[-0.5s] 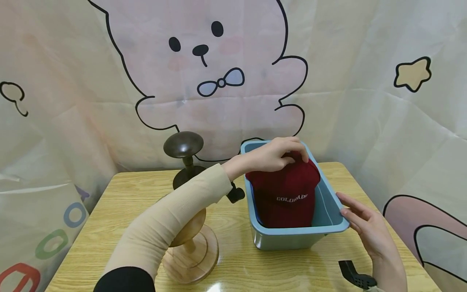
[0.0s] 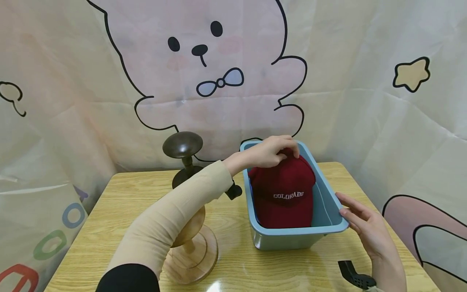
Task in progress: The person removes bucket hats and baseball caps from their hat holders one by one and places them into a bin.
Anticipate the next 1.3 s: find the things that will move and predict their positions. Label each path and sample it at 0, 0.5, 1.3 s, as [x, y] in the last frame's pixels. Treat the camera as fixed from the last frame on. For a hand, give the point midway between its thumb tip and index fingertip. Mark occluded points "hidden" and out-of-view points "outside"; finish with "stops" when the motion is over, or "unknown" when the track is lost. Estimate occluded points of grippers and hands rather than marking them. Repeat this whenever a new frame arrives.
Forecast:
left hand: [295, 156] [289, 156] [292, 170]

